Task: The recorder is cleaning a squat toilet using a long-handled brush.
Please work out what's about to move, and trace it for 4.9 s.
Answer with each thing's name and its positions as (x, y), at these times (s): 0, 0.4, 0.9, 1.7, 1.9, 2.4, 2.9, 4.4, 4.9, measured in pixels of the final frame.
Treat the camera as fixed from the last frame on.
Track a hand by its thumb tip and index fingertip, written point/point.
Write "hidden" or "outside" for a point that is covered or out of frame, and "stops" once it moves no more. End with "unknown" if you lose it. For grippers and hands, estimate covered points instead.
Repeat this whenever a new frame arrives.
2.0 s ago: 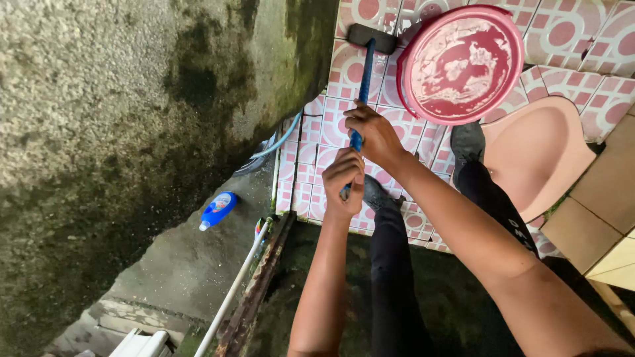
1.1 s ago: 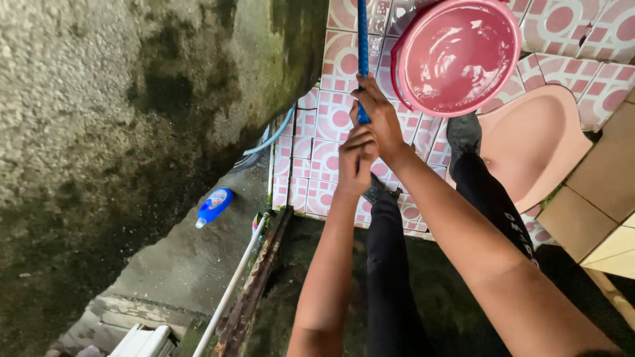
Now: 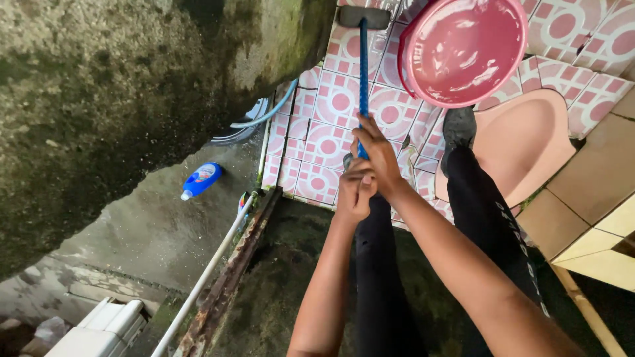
blue long-handled scrub brush: (364, 91) (376, 55) (382, 77) (390, 67) (400, 19) (399, 75) (416, 60) (379, 27) (369, 102)
pink plastic bucket: (463, 50) (463, 50) (463, 50) (463, 50) (463, 50) (463, 50) (463, 50) outside outside
left hand: (370, 175)/(367, 190) (378, 123)/(375, 144) (389, 159)/(387, 176) (399, 154)/(391, 172) (402, 108)/(396, 129) (409, 126)/(403, 159) (447, 53)/(433, 61) (393, 24)/(386, 25) (402, 71)/(379, 104)
right hand: (354, 143)/(356, 134) (367, 94)/(369, 85) (373, 130)/(373, 120) (375, 130)/(375, 116) (380, 86)/(379, 72) (375, 128)/(381, 116) (461, 78)/(465, 52) (403, 28)/(400, 29) (605, 39)/outside

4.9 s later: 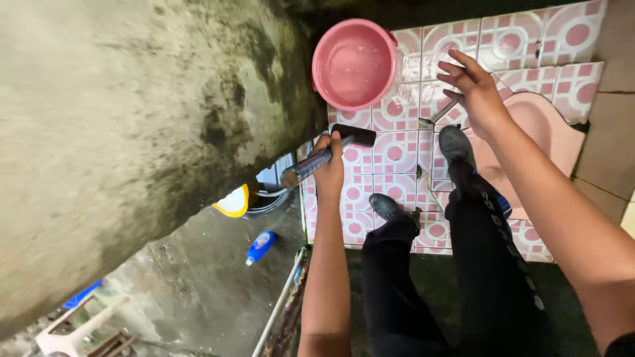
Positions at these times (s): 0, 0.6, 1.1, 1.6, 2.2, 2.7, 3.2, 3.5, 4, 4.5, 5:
blue long-handled scrub brush: (325, 155) (337, 247) (555, 197) outside outside outside outside outside outside outside (419, 318)
left hand: (336, 134)/(333, 154) (369, 212)/(364, 245) outside/(582, 216) outside outside outside outside outside outside outside (405, 302)/(418, 293)
right hand: (456, 76)/(452, 52) outside outside unknown

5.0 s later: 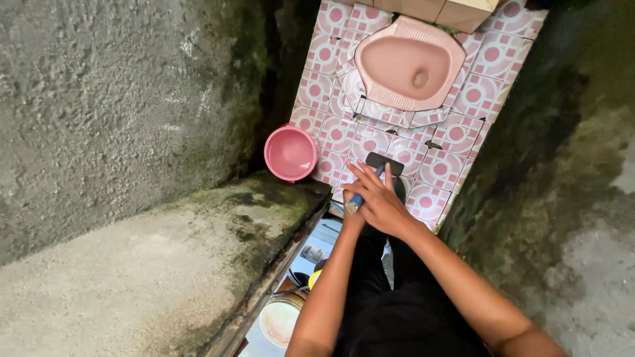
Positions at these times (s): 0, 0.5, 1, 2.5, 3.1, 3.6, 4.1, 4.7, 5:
blue long-handled scrub brush: (368, 184) (371, 171) (344, 147) (350, 161) (333, 158) (390, 178) (370, 176) (426, 190) (431, 189)
left hand: (375, 189)/(374, 179) (381, 169)/(377, 179) (358, 171)/(352, 178) (339, 183)/(335, 189) (328, 178)/(326, 184) (390, 205)/(384, 209) (371, 207)/(368, 213) (423, 236)/(417, 233) (419, 221)/(416, 222)
right hand: (364, 206)/(344, 191) (373, 187)/(368, 168) (347, 162)/(343, 154) (348, 168)/(350, 167) (333, 165)/(334, 162) (389, 183)/(391, 180) (366, 186)/(366, 183) (423, 198)/(428, 186) (426, 193)/(425, 191)

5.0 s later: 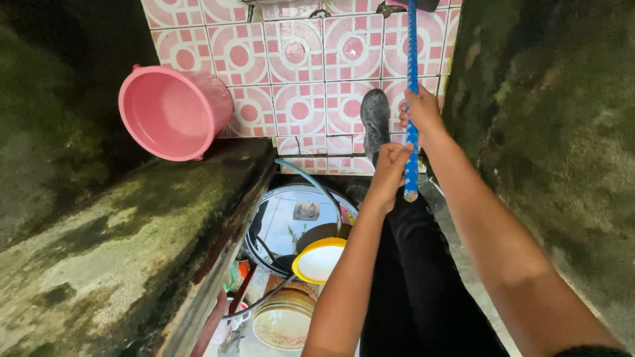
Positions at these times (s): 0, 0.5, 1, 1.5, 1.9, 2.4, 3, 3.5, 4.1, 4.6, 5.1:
blue long-handled scrub brush: (413, 81) (401, 86) (416, 84) (398, 85) (369, 61) (319, 30) (301, 49) (309, 51) (330, 29) (288, 87) (283, 110)
left hand: (410, 148)/(406, 151) (413, 160)/(413, 167) (450, 147)/(458, 151) (395, 148)/(391, 143) (271, 123)/(308, 112) (210, 82)/(249, 97) (196, 108)/(227, 125) (204, 108)/(234, 127) (238, 66)/(265, 89) (197, 158)/(227, 174) (283, 193)/(288, 194)
right hand: (406, 92)/(404, 89) (399, 103)/(401, 93) (418, 98)/(418, 83) (391, 93)/(389, 87) (366, 59)/(371, 49) (329, 39)/(321, 40) (310, 65)/(310, 64) (322, 58)/(312, 62) (345, 27)/(348, 29) (289, 93)/(311, 83) (279, 120)/(286, 98)

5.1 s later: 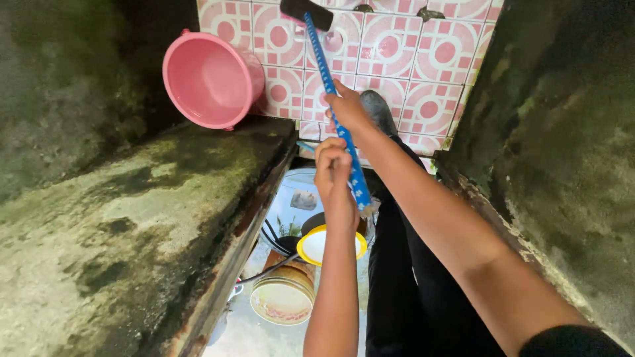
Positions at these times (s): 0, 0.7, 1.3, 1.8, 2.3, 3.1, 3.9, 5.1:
blue long-handled scrub brush: (329, 89) outside outside outside outside outside outside outside
left hand: (346, 156)/(347, 158) (354, 36)/(343, 27) outside outside outside outside (417, 2)/(397, 40) (486, 83)/(460, 103)
right hand: (326, 98)/(332, 79) outside outside outside outside outside (359, 15)/(355, 0) (431, 42)/(435, 31)

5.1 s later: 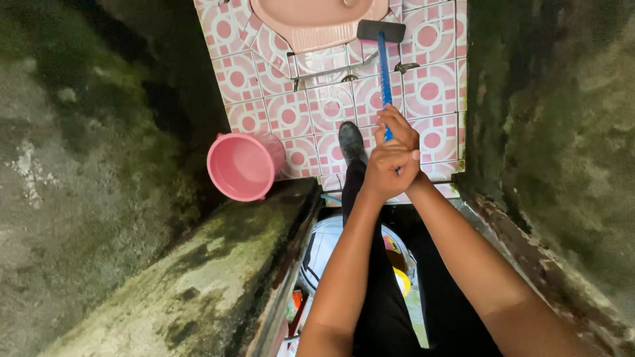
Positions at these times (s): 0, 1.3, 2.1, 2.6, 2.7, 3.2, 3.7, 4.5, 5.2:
blue long-handled scrub brush: (387, 94) outside outside outside outside outside outside outside outside
left hand: (417, 150)/(406, 165) (414, 33)/(394, 59) (357, 22)/(348, 43) (297, 19)/(292, 44) (320, 20)/(312, 44) (299, 23)/(291, 50) (333, 22)/(325, 47) (302, 37)/(295, 57) (335, 56)/(325, 74)
right hand: (381, 123)/(380, 116) (375, 18)/(376, 13) (334, 11)/(334, 1) (276, 22)/(272, 10) (302, 17)/(301, 7) (274, 23)/(272, 15) (313, 21)/(312, 15) (297, 33)/(301, 34) (332, 16)/(331, 5)

